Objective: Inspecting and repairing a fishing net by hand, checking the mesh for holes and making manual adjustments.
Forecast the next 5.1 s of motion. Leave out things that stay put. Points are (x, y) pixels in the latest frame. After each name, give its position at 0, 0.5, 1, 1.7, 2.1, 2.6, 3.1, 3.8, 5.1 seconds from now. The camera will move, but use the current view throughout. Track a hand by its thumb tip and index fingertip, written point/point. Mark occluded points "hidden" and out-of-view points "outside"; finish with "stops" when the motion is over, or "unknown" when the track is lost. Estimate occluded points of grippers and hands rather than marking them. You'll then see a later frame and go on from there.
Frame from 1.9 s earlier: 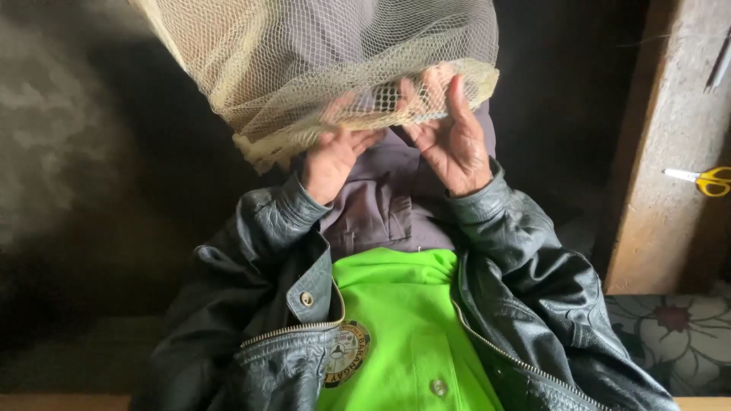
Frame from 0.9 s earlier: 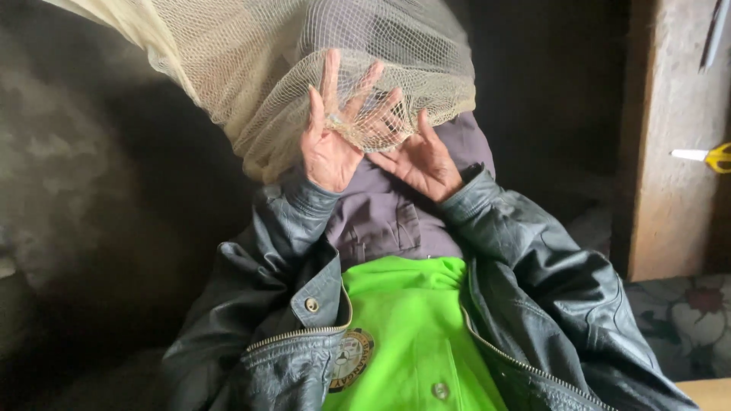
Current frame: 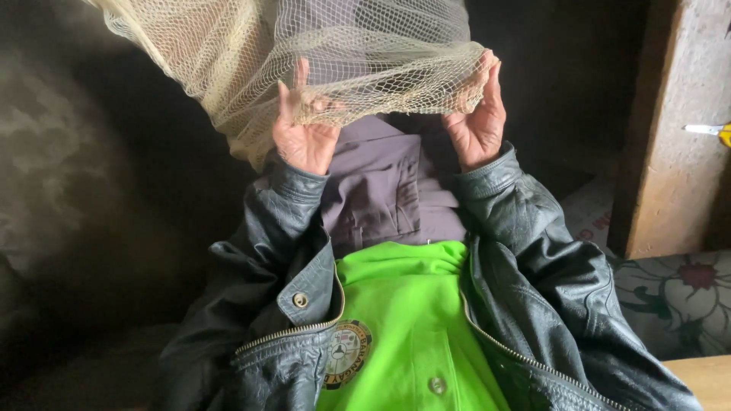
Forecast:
beige mesh fishing net: (303, 59) (308, 67) (300, 68) (303, 64) (305, 67) (309, 66) (313, 63) (303, 67) (314, 72)
left hand: (280, 86)/(305, 57) (266, 85)/(292, 46) (309, 72)/(345, 43) (243, 121)/(248, 99) (191, 96)/(225, 19) (310, 79)/(316, 37) (279, 72)/(293, 36) (275, 71)/(289, 32) (257, 112)/(313, 88)
right hand: (499, 65)/(483, 52) (495, 66)/(464, 48) (402, 100)/(372, 108) (447, 72)/(416, 66) (477, 73)/(430, 56) (477, 71)/(445, 54) (483, 70)/(450, 47) (487, 67)/(455, 48) (471, 74)/(453, 66)

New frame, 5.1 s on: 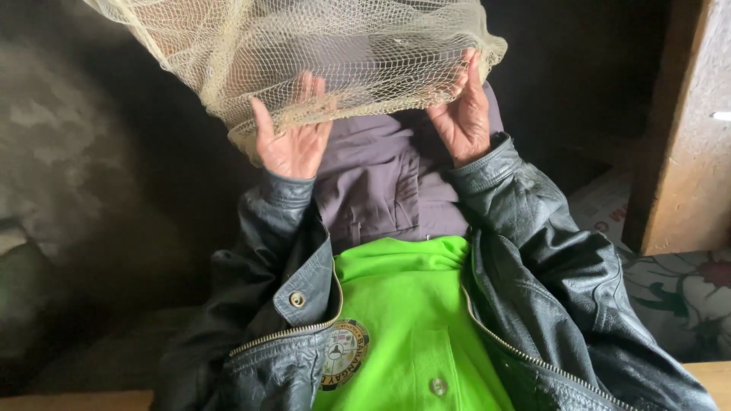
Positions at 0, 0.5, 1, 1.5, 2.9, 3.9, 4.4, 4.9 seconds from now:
left hand: (251, 103)/(308, 76) (231, 70)/outside (236, 52)/(256, 4) (271, 50)/(293, 9) (316, 56)/(338, 29) (315, 41)/(354, 8) (311, 97)/(319, 57) (340, 119)/(344, 65)
right hand: (475, 56)/(456, 49) (484, 55)/(441, 38) (461, 54)/(456, 47) (474, 52)/(456, 25) (450, 62)/(444, 50) (441, 64)/(434, 61) (468, 59)/(459, 39) (447, 91)/(434, 55)

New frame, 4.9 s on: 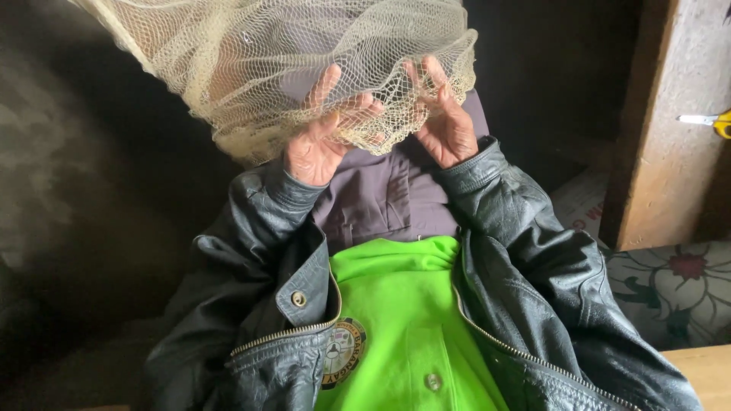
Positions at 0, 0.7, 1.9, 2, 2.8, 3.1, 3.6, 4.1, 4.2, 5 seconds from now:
beige mesh fishing net: (303, 66) (262, 55) (257, 51) (254, 51) (260, 59) (263, 60) (274, 65) (271, 95) (266, 93) (287, 58)
left hand: (333, 121)/(336, 67) (260, 99)/(294, 39) (196, 101)/(240, 29) (192, 102)/(238, 28) (203, 102)/(264, 34) (205, 102)/(262, 36) (240, 107)/(291, 55) (100, 231)/(81, 125) (81, 204)/(78, 86) (193, 153)/(248, 80)
right hand: (437, 94)/(424, 59) (402, 89)/(361, 79) (449, 68)/(430, 37) (454, 62)/(415, 36) (449, 70)/(428, 38) (442, 73)/(403, 50) (439, 88)/(410, 68) (477, 75)/(444, 72) (443, 98)/(394, 88) (462, 100)/(454, 88)

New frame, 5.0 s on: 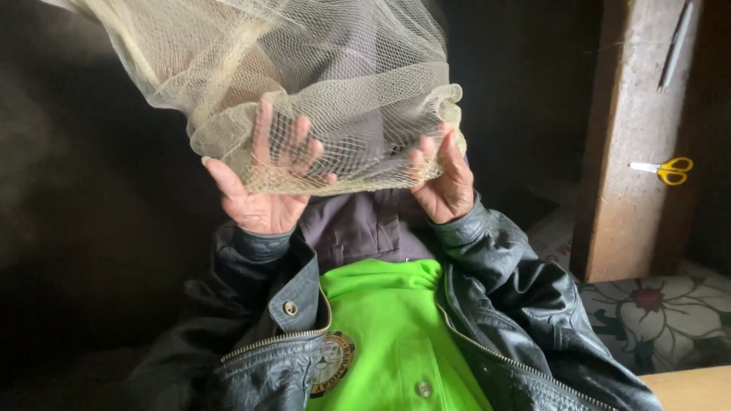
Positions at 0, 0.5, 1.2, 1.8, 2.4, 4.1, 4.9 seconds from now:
beige mesh fishing net: (303, 89) (298, 99) (299, 98) (286, 95) (290, 108) (318, 132) (320, 125)
left hand: (209, 162)/(267, 104) (228, 143)/(278, 104) (222, 141)/(281, 107) (248, 139)/(310, 107) (225, 145)/(247, 116) (180, 230)/(237, 185) (223, 183)/(257, 125)
right hand: (450, 138)/(443, 128) (459, 135)/(451, 117) (445, 137)/(417, 117) (421, 141)/(403, 124) (437, 124)/(411, 116) (470, 187)/(485, 147) (516, 149)/(517, 133)

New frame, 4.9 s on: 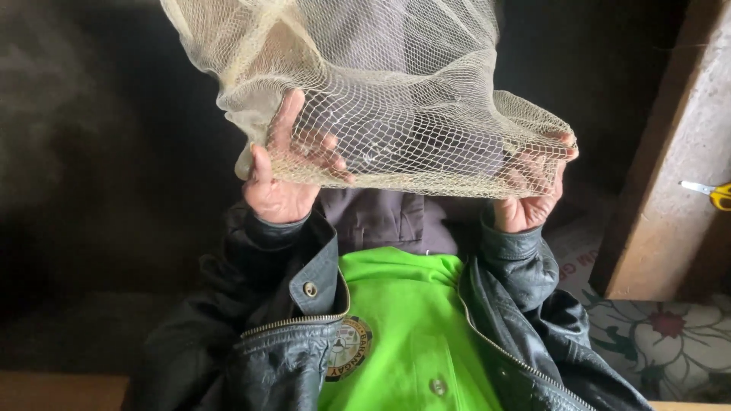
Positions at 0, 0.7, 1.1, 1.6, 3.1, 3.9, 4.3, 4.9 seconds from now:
beige mesh fishing net: (360, 100) (354, 97) (333, 84) (341, 87) (362, 85) stops
left hand: (255, 151)/(296, 93) (261, 125)/(299, 83) (237, 128)/(284, 79) (271, 117)/(317, 76) (386, 173)/(393, 145) (402, 141)/(406, 134) (385, 126)/(394, 106) (393, 117)/(398, 115)
right hand: (563, 151)/(568, 135) (540, 137)/(516, 121) (452, 128)/(410, 139) (421, 151)/(397, 138) (444, 142)/(429, 135) (436, 134)/(426, 130) (444, 133)/(435, 123) (433, 147)/(432, 152)

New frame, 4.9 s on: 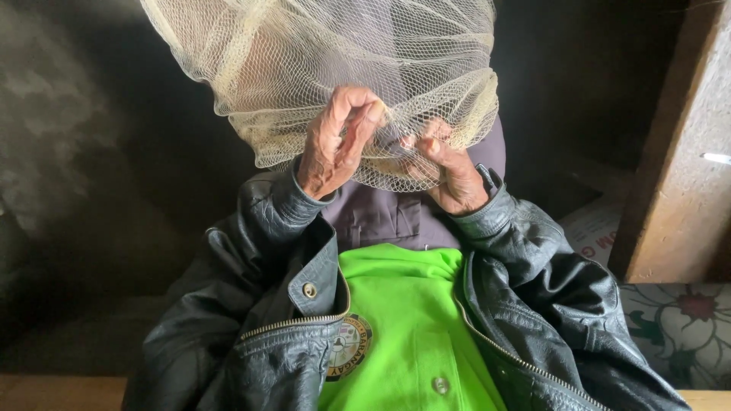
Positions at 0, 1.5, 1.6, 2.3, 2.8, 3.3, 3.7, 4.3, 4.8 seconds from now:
beige mesh fishing net: (340, 80) (340, 80) (339, 79) (339, 79) (334, 70) (334, 65) (322, 61) (314, 64) (320, 59)
left hand: (373, 110)/(378, 108) (397, 150)/(398, 145) (398, 151)/(399, 147) (408, 140)/(418, 127) (422, 181)/(413, 156) (224, 127)/(241, 96) (265, 129)/(292, 115) (232, 120)/(252, 105) (234, 108)/(258, 72)
right hand: (421, 137)/(422, 141) (447, 129)/(448, 124) (453, 125)/(452, 120) (448, 120)/(442, 114) (487, 117)/(467, 103) (537, 134)/(526, 114) (560, 98)/(544, 81) (408, 160)/(378, 176) (504, 85)/(482, 70)

